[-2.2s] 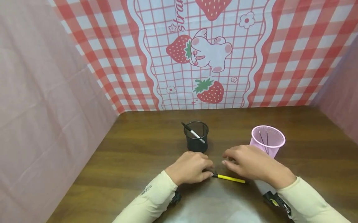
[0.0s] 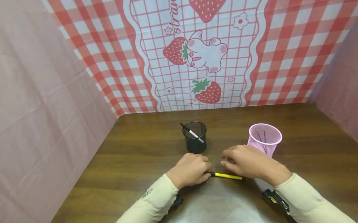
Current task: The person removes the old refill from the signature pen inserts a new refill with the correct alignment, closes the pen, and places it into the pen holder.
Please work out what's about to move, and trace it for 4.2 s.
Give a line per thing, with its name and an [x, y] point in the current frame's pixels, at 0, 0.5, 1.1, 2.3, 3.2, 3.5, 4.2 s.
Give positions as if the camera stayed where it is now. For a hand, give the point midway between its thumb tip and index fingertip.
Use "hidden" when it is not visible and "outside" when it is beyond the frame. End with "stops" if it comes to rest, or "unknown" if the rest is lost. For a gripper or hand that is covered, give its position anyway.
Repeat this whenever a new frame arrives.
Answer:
yellow pen barrel: [228, 177] [228, 172] [228, 166] [220, 155] [227, 150] stops
black pen front section with refill: [210, 173] [210, 169] [210, 164] [206, 153] [208, 148] stops
left hand: [210, 172] [210, 169] [212, 164] [210, 153] [217, 149] stops
right hand: [225, 162] [225, 159] [224, 157] [223, 156] [225, 151] stops

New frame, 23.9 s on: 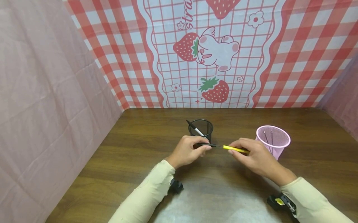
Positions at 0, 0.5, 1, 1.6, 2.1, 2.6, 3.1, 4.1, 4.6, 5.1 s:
yellow pen barrel: [236, 149] [237, 149] [237, 149] [237, 148] [238, 148] [238, 149] [237, 149] [232, 152] [231, 153] [232, 155]
right hand: [233, 150] [233, 150] [233, 149] [233, 148] [235, 148] [235, 149] [233, 150] [233, 154] [233, 156] [233, 159]

